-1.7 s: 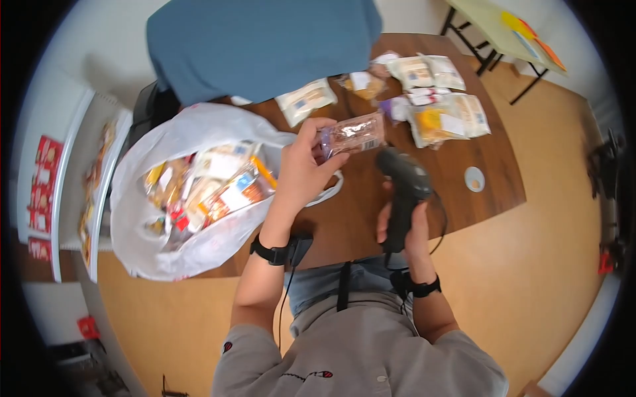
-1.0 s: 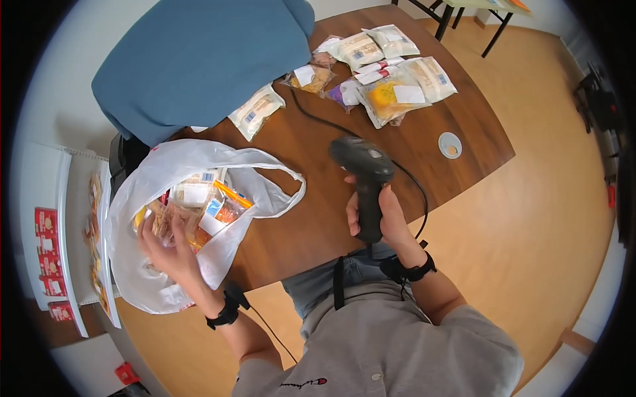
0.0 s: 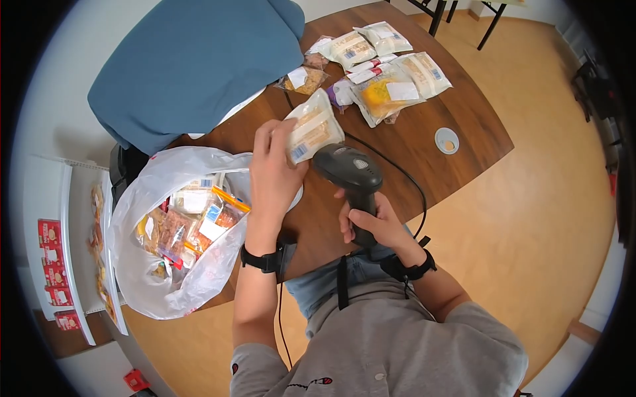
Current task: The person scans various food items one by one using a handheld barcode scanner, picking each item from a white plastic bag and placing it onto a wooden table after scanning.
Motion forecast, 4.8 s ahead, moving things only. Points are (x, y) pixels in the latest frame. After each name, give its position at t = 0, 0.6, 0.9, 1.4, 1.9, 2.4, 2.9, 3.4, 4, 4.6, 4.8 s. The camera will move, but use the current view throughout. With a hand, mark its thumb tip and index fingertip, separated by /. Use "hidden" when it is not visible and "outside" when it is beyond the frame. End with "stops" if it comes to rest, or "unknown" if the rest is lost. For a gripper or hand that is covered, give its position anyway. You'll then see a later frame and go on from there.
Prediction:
black handheld barcode scanner: (355, 186) (356, 183) (354, 182) (357, 181) (386, 177) (390, 176) (317, 203) (319, 200) (348, 183) (352, 180) (354, 181)
white wrapped cake pack: (312, 128) (248, 152) (159, 230) hidden hidden hidden hidden hidden hidden hidden hidden
large white and yellow bread pack: (385, 95) (385, 95) (385, 95) (385, 95) (391, 92) (359, 76) (267, 143) (282, 151) (193, 204) (146, 255) (146, 249)
left hand: (298, 160)/(294, 121) (247, 185)/(227, 157) (166, 248)/(150, 236) (153, 205)/(135, 196) (376, 117)/(376, 85) (345, 84)/(341, 73) (243, 153)/(249, 150) (258, 161)/(261, 157) (160, 222)/(157, 211) (161, 273)/(147, 276) (167, 279)/(162, 279)
right hand: (350, 213)/(338, 195) (353, 210)/(338, 191) (352, 207)/(338, 190) (352, 205)/(340, 188) (378, 205)/(360, 182) (388, 202)/(365, 177) (321, 231)/(327, 219) (319, 231)/(323, 216) (351, 192)/(337, 180) stops

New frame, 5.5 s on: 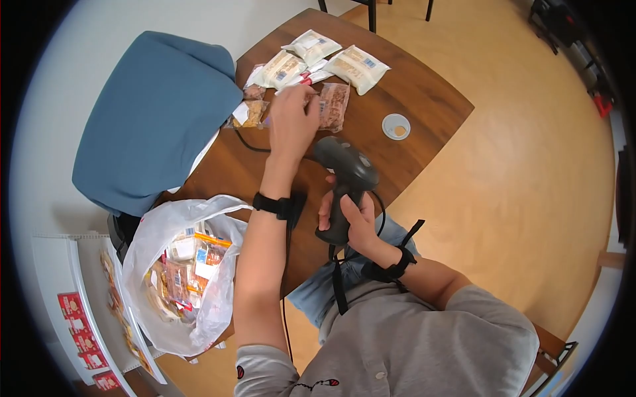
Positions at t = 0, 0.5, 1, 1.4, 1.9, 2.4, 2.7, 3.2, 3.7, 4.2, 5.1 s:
black handheld barcode scanner: (346, 180) (335, 182) (332, 181) (326, 184) (303, 198) (291, 204) (310, 190) (311, 188) (314, 187) (310, 191) (306, 194)
white snack stick with red band: (312, 78) (312, 78) (307, 87) (264, 159) (245, 190) (236, 191) (226, 200) (159, 314) hidden hidden hidden
white snack stick with red band: (308, 72) (308, 72) (305, 76) (259, 140) (243, 162) (243, 162) (243, 162) (243, 162) (252, 158) (243, 184) (162, 304)
left hand: (315, 97)/(308, 91) (292, 87)/(281, 80) (299, 97)/(295, 85) (250, 176)/(246, 162) (223, 210)/(224, 208) (210, 210)/(218, 214) (194, 224)/(205, 226) (166, 316)/(165, 315) (254, 176)/(243, 175) (223, 195)/(227, 196) (172, 322)/(173, 323)
right hand: (344, 197)/(330, 176) (334, 197)/(318, 179) (330, 197)/(316, 180) (324, 200)/(311, 184) (304, 205)/(293, 201) (293, 219)/(287, 211) (316, 193)/(302, 190) (316, 190)/(301, 189) (320, 193)/(304, 188) (315, 199)/(301, 196) (311, 200)/(297, 195)

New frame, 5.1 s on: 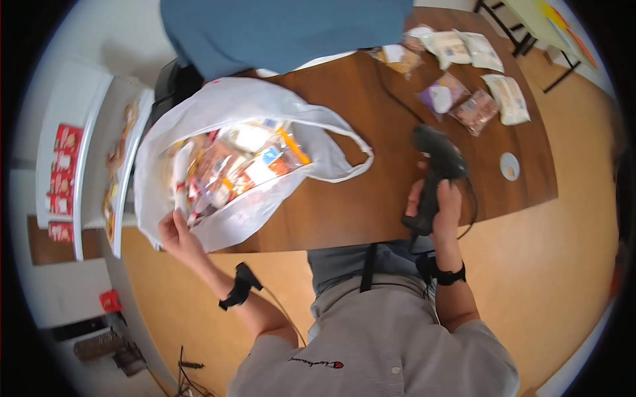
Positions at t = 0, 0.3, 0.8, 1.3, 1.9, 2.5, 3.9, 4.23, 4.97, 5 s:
black handheld barcode scanner: (437, 170) (441, 171) (446, 171) (451, 171) (413, 175) (437, 168) (447, 174) (428, 176) (437, 169) (437, 169)
clear and purple pack of brown snack with white label: (444, 95) (444, 95) (443, 95) (370, 105) (374, 116) (207, 141) (220, 171) (220, 171) hidden hidden
clear and purple pack of brown snack: (475, 111) (475, 111) (475, 111) (475, 111) (475, 111) (475, 111) (424, 95) (397, 110) (238, 149) (212, 154)
left hand: (178, 210)/(178, 210) (256, 160)/(251, 154) (446, 113)/(436, 85) (338, 101)/(356, 103) (341, 98)/(356, 115) (192, 155)/(198, 122) (422, 112)/(415, 91) (389, 127)/(383, 101) (227, 174)/(215, 157) (208, 180)/(200, 165)

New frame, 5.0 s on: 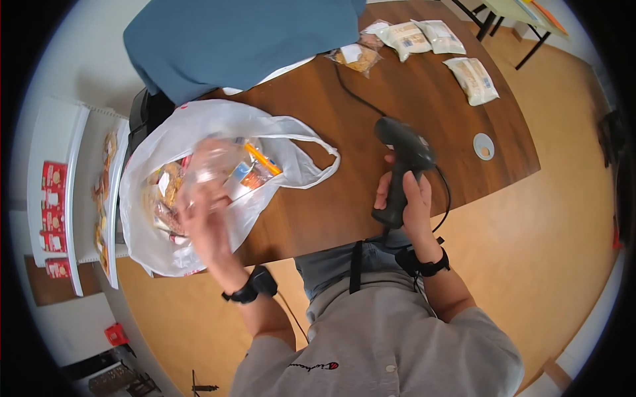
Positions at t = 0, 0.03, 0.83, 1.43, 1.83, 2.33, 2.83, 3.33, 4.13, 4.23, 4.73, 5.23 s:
black handheld barcode scanner: (403, 161) (404, 161) (407, 161) (407, 162) (399, 165) (398, 165) (398, 164) (428, 161) (507, 184) (508, 185) (429, 200) (387, 242)
clear and purple pack of brown snack: (211, 169) (188, 177) (162, 194) (162, 194) (162, 194) (162, 194) hidden hidden hidden hidden hidden hidden
clear bag of golden snacks: (356, 58) (356, 58) (359, 57) (372, 85) (344, 110) (324, 120) (152, 202) (157, 198) (162, 217) (162, 219) (166, 230) (166, 230)
white wrapped cake pack: (472, 80) (472, 80) (472, 80) (472, 80) (472, 80) (472, 80) (472, 80) (472, 80) (478, 89) (469, 89) (366, 144) (293, 224)
left hand: (201, 194)/(189, 180) (186, 202)/(178, 189) (355, 53)/(333, 45) (368, 85)/(357, 77) (325, 106)/(324, 102) (294, 126)/(292, 119) (149, 215)/(141, 219) (155, 198)/(145, 196) (477, 91)/(462, 60) (467, 94)/(454, 71) (364, 160)/(357, 136) (284, 232)/(268, 214)
right hand: (408, 171)/(389, 157) (408, 171)/(389, 156) (407, 174)/(392, 158) (405, 174)/(390, 158) (399, 180)/(383, 165) (401, 180)/(378, 163) (404, 177)/(383, 161) (437, 173)/(413, 159) (514, 209)/(489, 187) (513, 211)/(491, 183) (447, 235)/(417, 209) (400, 269)/(378, 247)

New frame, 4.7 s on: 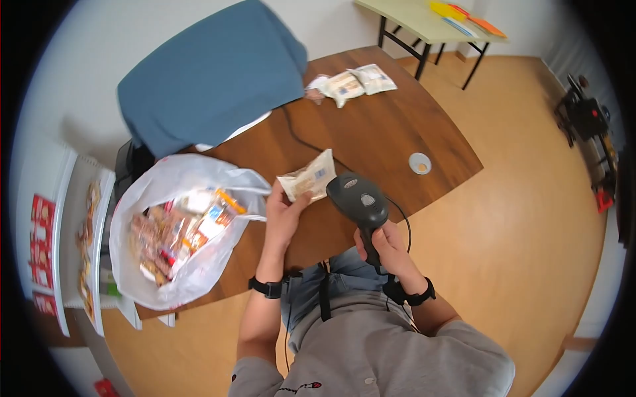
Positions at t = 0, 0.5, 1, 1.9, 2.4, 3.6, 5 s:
black handheld barcode scanner: (361, 209) (335, 250) (349, 239) (354, 226) (378, 208) (373, 210) (344, 214)
white wrapped cake pack: (309, 179) (259, 245) (163, 264) (173, 270) stops
white wrapped cake pack: (343, 86) (343, 86) (343, 86) (343, 86) (343, 86) (351, 137) (161, 243)
left hand: (310, 192)/(302, 174) (252, 255)/(237, 242) (153, 270)/(136, 269) (177, 290)/(174, 286) (304, 114)/(298, 108) (349, 151)/(343, 123) (161, 265)/(141, 239)
right hand: (380, 232)/(355, 220) (349, 269)/(330, 258) (364, 253)/(342, 242) (368, 239)/(346, 232) (399, 219)/(365, 216) (390, 224)/(362, 214) (361, 226)/(338, 221)

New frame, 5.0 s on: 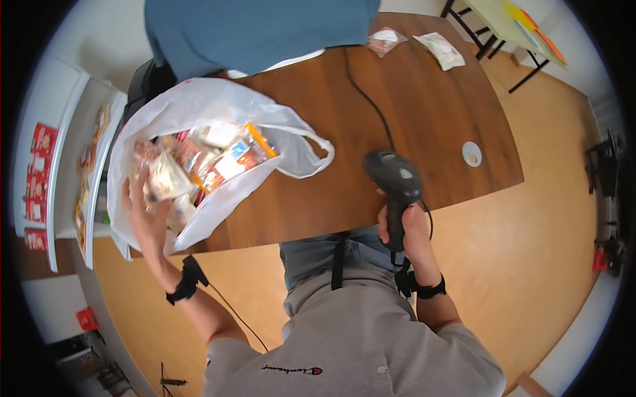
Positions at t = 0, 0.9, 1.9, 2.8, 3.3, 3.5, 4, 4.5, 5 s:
black handheld barcode scanner: (395, 186) (429, 193) (383, 195) (399, 185) (423, 185) (422, 187) (425, 185) (394, 206) (373, 219)
clear bag of reddish snacks: (385, 41) (388, 39) (361, 140) (167, 133) stops
white wrapped cake pack with label: (440, 51) (440, 51) (440, 51) (440, 51) (440, 51) (445, 53) (413, 68) (332, 160) (267, 192)
left hand: (163, 204)/(143, 172) (393, 48)/(376, 36) (342, 158)/(338, 138) (311, 72)/(307, 61) (442, 34)/(427, 23) (446, 45)/(424, 25) (412, 70)/(400, 58) (332, 176)/(317, 147) (264, 205)/(238, 176)
right hand: (414, 206)/(383, 191) (442, 217)/(414, 211) (397, 222)/(372, 206) (417, 204)/(390, 196) (440, 205)/(410, 203) (441, 207)/(408, 209) (445, 202)/(409, 190) (410, 236)/(381, 212) (391, 246)/(363, 222)

